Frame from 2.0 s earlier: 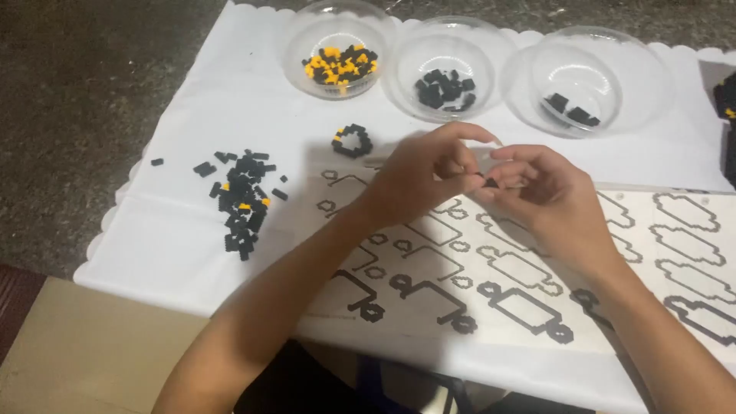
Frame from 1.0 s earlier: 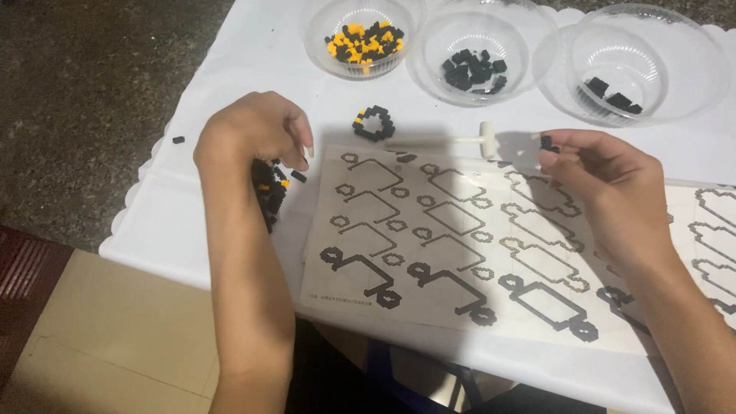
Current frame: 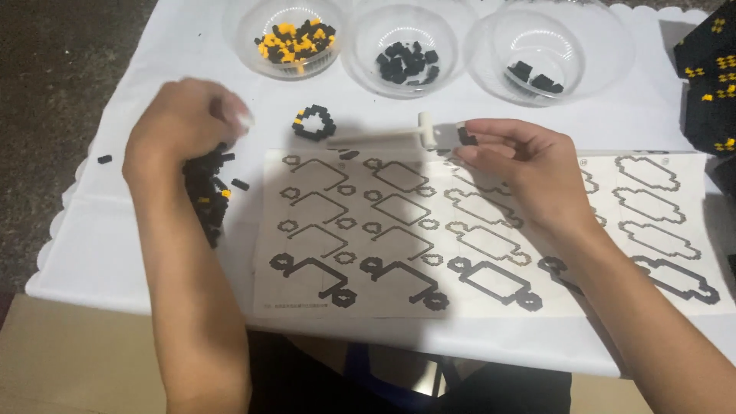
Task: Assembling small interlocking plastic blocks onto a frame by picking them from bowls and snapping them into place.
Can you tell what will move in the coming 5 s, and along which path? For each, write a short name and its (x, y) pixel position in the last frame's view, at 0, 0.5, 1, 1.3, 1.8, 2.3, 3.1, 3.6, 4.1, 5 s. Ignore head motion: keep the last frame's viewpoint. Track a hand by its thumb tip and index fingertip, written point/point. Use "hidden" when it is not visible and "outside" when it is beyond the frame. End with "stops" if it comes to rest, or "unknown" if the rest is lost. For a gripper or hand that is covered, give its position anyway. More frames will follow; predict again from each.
small black block assembly: (466, 136) (472, 131) (470, 135) (448, 158) (458, 150) (467, 141) stops
tiny black block: hidden hidden hidden hidden hidden (436, 144) (453, 141) hidden hidden hidden
left hand: (226, 130)/(242, 129) (253, 33)/(264, 28) (254, 29)/(262, 20) (259, 28)/(266, 21) (295, 25)/(298, 21) (437, 127)/(441, 117) (453, 142)/(449, 127) (451, 143)/(448, 125) (451, 143)/(449, 126) (459, 142)/(452, 123)
right hand: (464, 153)/(464, 128) (468, 151)/(471, 123) (469, 155)/(464, 136) (445, 175)/(438, 160) (453, 165)/(444, 149) (463, 166)/(462, 146) (458, 162)/(457, 147) (454, 161)/(458, 146) (452, 162)/(454, 146) (453, 166)/(454, 155)

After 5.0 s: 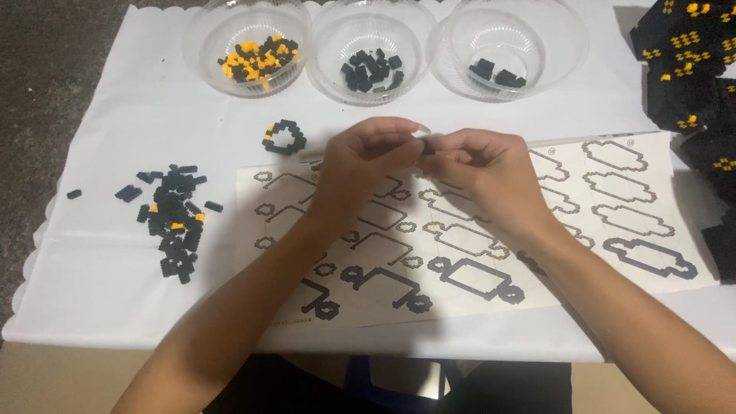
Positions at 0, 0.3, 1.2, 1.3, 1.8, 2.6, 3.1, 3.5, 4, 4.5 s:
small black block assembly: (428, 146) (427, 147) (417, 189) (417, 190) (416, 191) stops
small white plastic mallet: (361, 141) (361, 141) (361, 141) (391, 164) (393, 169) (398, 143) (409, 166) (402, 174) (394, 170) (391, 181)
left hand: (422, 143)/(415, 125) (420, 149)/(416, 126) (353, 151)/(368, 147) (364, 168)/(372, 164) (366, 170)/(373, 168) (374, 146)/(383, 142) (389, 166)/(395, 164) (385, 171)/(387, 169) (375, 170)/(379, 164) (372, 178)/(376, 168)
right hand: (419, 168)/(420, 156) (418, 165)/(414, 149) (437, 194)/(415, 174) (435, 197)/(417, 172) (439, 197)/(422, 177) (441, 196)/(415, 163) (442, 194)/(421, 149) (439, 196)/(420, 153) (438, 195)/(421, 160) (439, 197)/(421, 162)

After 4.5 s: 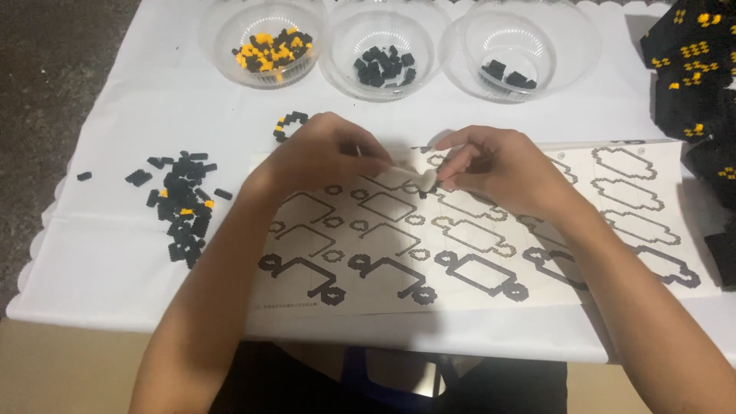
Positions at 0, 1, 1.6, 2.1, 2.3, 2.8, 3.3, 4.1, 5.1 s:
small white plastic mallet: (403, 174) (408, 165) (402, 154) (405, 146) (406, 145) (406, 144) (404, 145) (396, 178) (412, 155)
left hand: (384, 169)/(388, 160) (391, 163)/(396, 154) (382, 153)/(387, 149) (389, 139)/(394, 139) (386, 140)/(394, 139) (386, 139)/(394, 138) (382, 140)/(391, 138) (377, 170)/(375, 175) (394, 147)/(399, 152)

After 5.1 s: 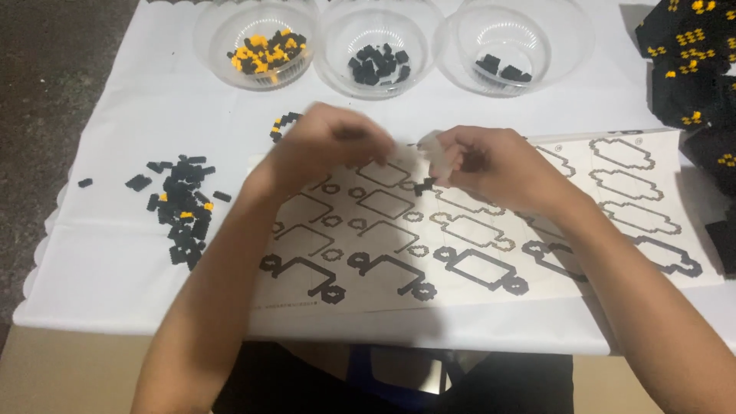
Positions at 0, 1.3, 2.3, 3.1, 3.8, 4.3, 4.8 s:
small black block assembly: (423, 186) (423, 183) (430, 145) (433, 140) (444, 128) stops
small white plastic mallet: (405, 151) (369, 129) hidden hidden (366, 130) stops
left hand: (386, 143)/(392, 148) (365, 120)/(366, 122) (410, 160)/(422, 122) (414, 158)/(403, 132) (447, 208)/(430, 206) (429, 217)/(429, 206) (183, 185)/(188, 172)
right hand: (448, 185)/(423, 154) (445, 185)/(418, 147) (458, 141)/(452, 93) (432, 158)/(423, 129) (445, 138)/(437, 122) (447, 132)/(438, 121) (445, 132)/(439, 119)

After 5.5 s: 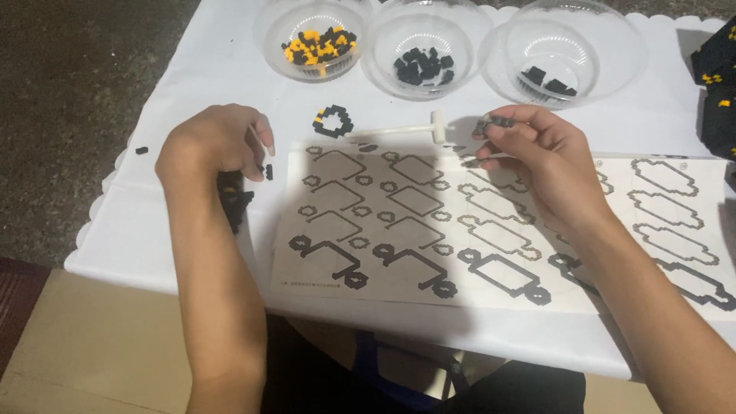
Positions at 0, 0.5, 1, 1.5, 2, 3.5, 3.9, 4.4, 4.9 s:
small black block assembly: (492, 124) (487, 130) (481, 132) (478, 133) (476, 130) stops
tiny yellow block: hidden hidden (446, 128) (465, 134) (468, 131) stops
left hand: (243, 177)/(265, 154) (358, 104)/(354, 70) (447, 132)/(448, 107) (466, 138)/(456, 105) (465, 130)/(456, 107) stops
right hand: (493, 132)/(491, 118) (485, 142)/(480, 116) (476, 144)/(472, 127) (482, 140)/(469, 130) (484, 141)/(472, 128) stops

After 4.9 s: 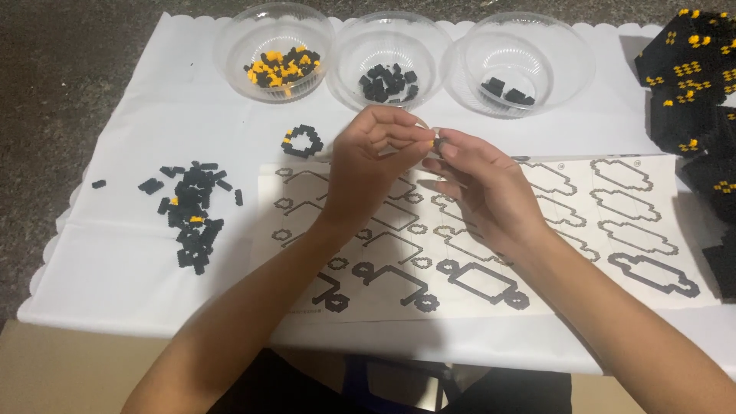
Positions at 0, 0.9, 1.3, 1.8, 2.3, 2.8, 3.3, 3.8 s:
left hand: (427, 144)/(415, 124) (428, 147)/(414, 122) (429, 143)/(416, 122) (432, 148)/(418, 123) (429, 152)/(418, 129) (429, 155)/(420, 131) (431, 157)/(428, 134) (427, 150)/(421, 125)
right hand: (448, 150)/(435, 137) (446, 152)/(434, 138) (450, 151)/(437, 137) (446, 153)/(435, 138) (445, 158)/(433, 141) (445, 162)/(433, 139) (444, 160)/(450, 127) (440, 165)/(448, 128)

